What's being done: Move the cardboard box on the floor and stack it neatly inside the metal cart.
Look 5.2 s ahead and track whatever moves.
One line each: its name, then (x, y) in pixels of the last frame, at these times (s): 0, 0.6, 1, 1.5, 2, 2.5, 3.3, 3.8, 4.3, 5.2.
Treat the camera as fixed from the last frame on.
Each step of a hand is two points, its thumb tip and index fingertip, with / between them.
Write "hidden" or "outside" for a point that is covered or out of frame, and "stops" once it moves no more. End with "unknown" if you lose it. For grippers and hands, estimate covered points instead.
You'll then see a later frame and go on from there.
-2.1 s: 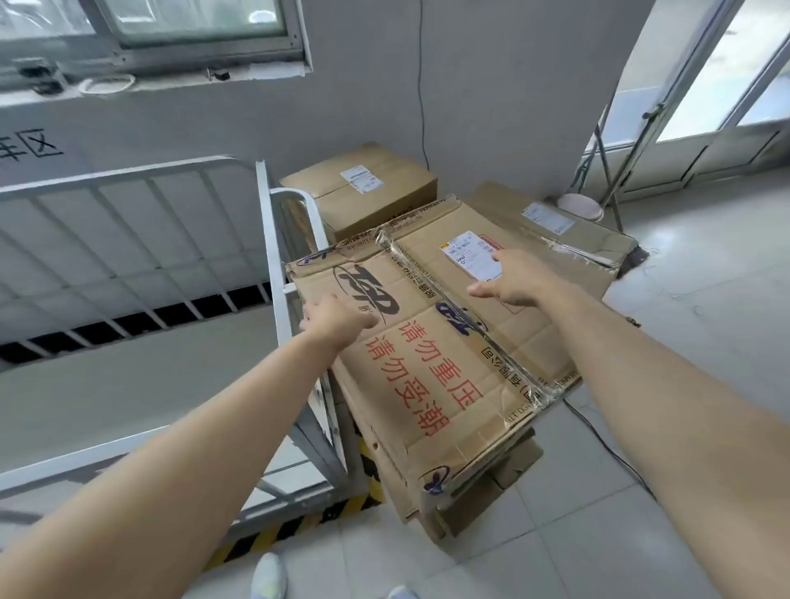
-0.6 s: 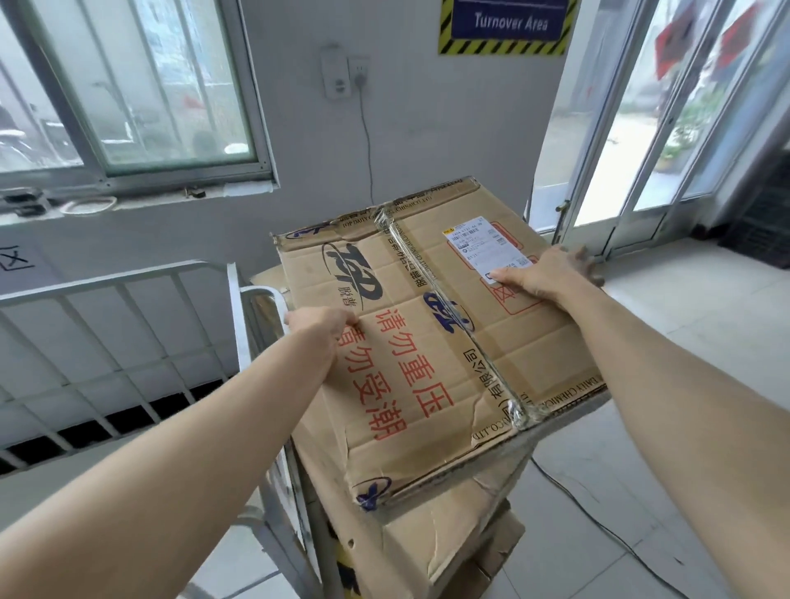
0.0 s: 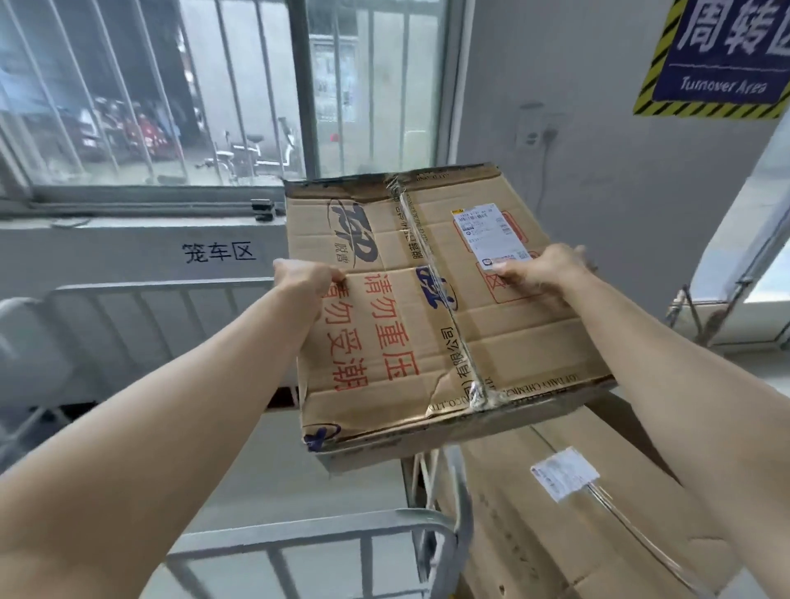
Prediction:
TOP cardboard box with red Chinese text: (438, 303) (189, 331) (124, 350) (94, 400) (105, 441) (128, 452) (146, 474) (190, 464) (203, 459) (129, 431)
left hand: (347, 272)/(317, 279) (81, 329)/(38, 339) (16, 357)/outside (20, 391)/outside (46, 435)/(43, 436) (78, 447)/(75, 445) (89, 478)/(84, 481) (134, 487)/(122, 500) (150, 462)/(135, 449) (65, 481)/(57, 471)
right hand: (490, 263)/(544, 260) (222, 299)/(277, 296) (173, 323)/(213, 317) (146, 380)/(171, 377) (145, 421)/(170, 427) (168, 434)/(183, 440) (189, 464)/(217, 470) (210, 460)/(240, 453) (234, 468)/(261, 468) (170, 438)/(182, 430)

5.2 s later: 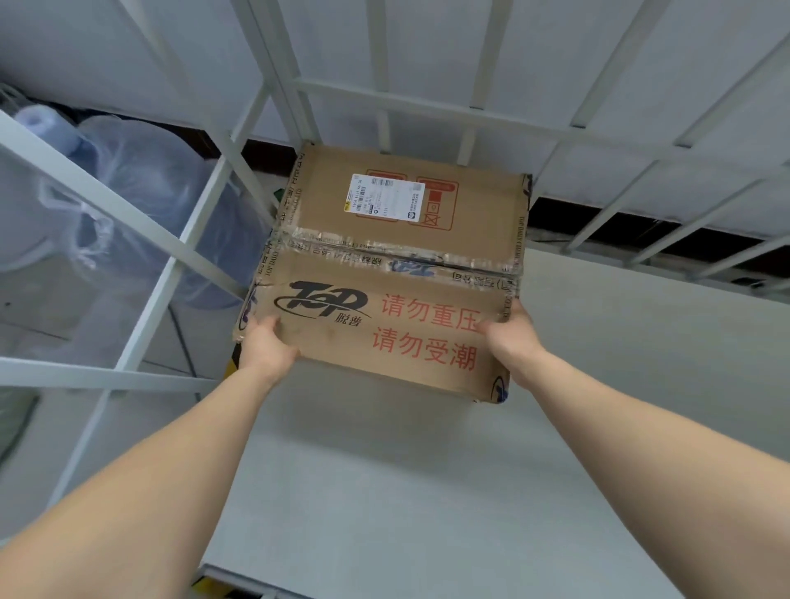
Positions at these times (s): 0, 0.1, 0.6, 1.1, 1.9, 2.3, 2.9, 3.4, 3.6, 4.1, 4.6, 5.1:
TOP cardboard box with red Chinese text: (389, 269) (391, 265) (403, 282) stops
left hand: (296, 349)/(274, 315) (300, 341)/(286, 309) (598, 53)/outside unknown
right hand: (482, 321)/(494, 300) (479, 316)/(486, 298) outside unknown

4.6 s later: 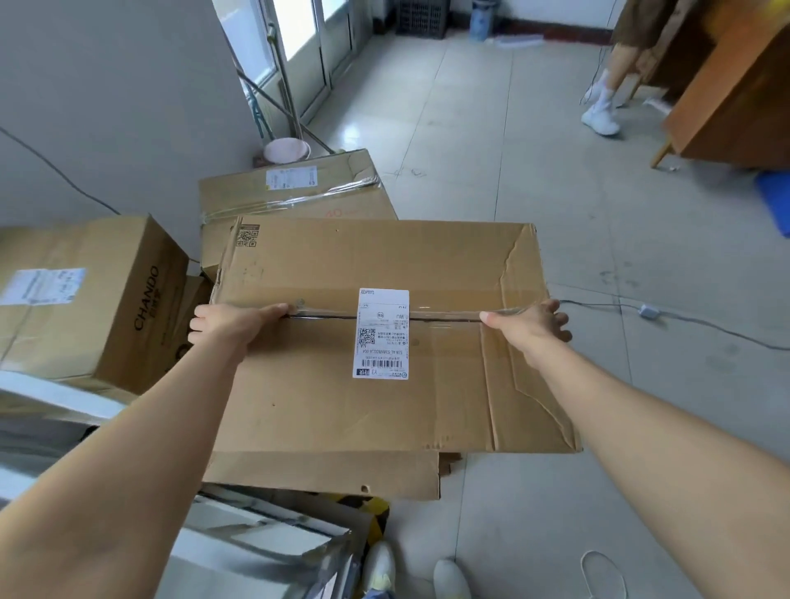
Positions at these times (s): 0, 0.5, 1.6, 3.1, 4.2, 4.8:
creased cardboard box with QR code and white label: (383, 331) (431, 262) hidden outside outside outside
left hand: (289, 304)/(206, 322) (267, 214)/(135, 244) unknown
right hand: (482, 314)/(554, 303) (549, 234)/(638, 220) unknown

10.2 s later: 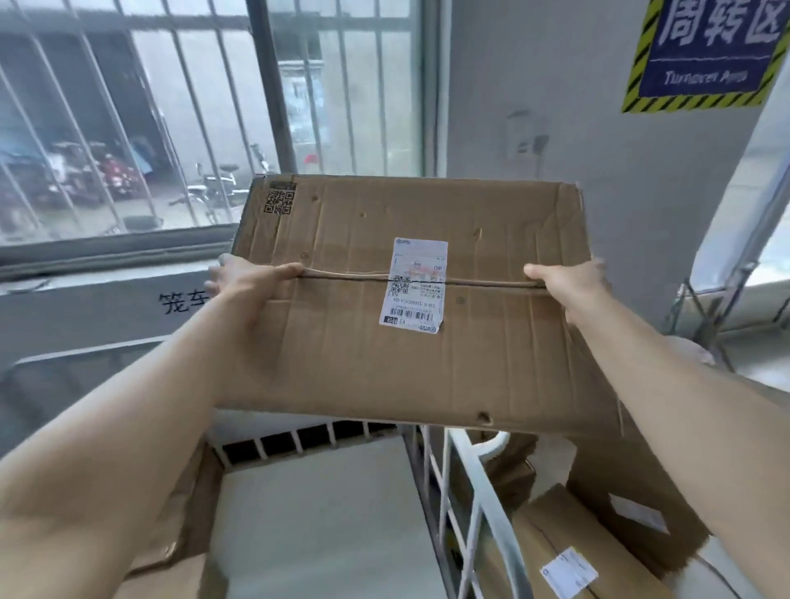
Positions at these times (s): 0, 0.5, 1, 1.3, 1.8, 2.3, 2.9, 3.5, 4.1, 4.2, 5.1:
cardboard box with small hole and red-stamped label: (416, 296) (255, 372) (285, 416) (297, 436) (302, 460) (304, 464) (280, 474) stops
left hand: (301, 263)/(223, 263) (160, 357)/(93, 373) (204, 414)/(158, 427) (220, 435)/(185, 445) (234, 463)/(211, 470) (235, 467)/(212, 471) (235, 471)/(226, 463) (241, 339)/(237, 308) (273, 262)/(270, 208) (290, 269)/(284, 214) (695, 482)/(720, 418)
right hand: (527, 264)/(595, 265) (327, 335)/(373, 330) (341, 379)/(379, 372) (347, 404)/(380, 398) (346, 434)/(369, 427) (347, 440)/(366, 430) (314, 450)/(331, 436) (266, 337)/(266, 302) (313, 264)/(314, 204) (336, 278)/(340, 217) (789, 539)/outside

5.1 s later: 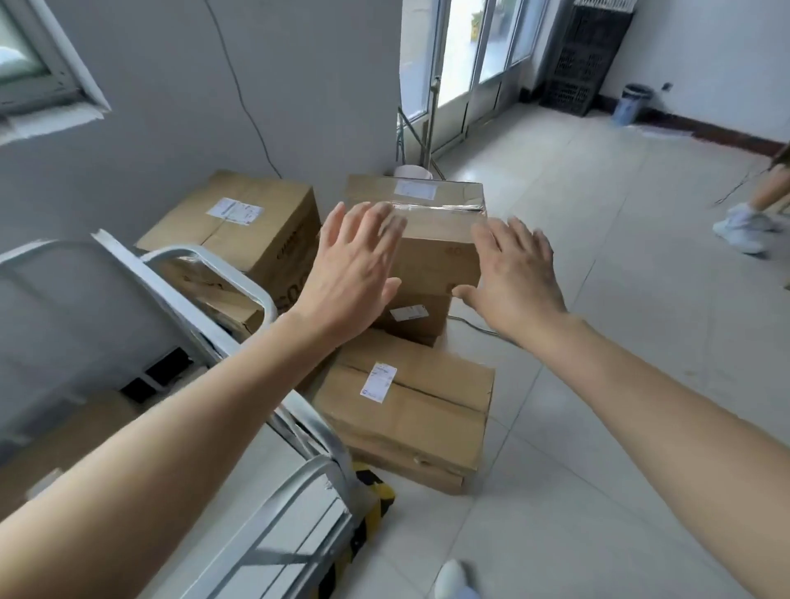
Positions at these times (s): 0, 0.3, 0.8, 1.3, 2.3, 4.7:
cardboard box with brown tape and off-center label: (401, 398) (401, 398) (401, 398) (401, 398) (432, 391) outside
left hand: (395, 280)/(396, 216) (414, 314)/(409, 276) (380, 350)/(373, 332) (364, 377)/(353, 361) (385, 356)/(348, 346) outside
right hand: (455, 288)/(477, 230) (491, 327)/(508, 296) (468, 381)/(485, 367) (452, 409)/(475, 395) (490, 390)/(525, 401) outside/(47, 238)

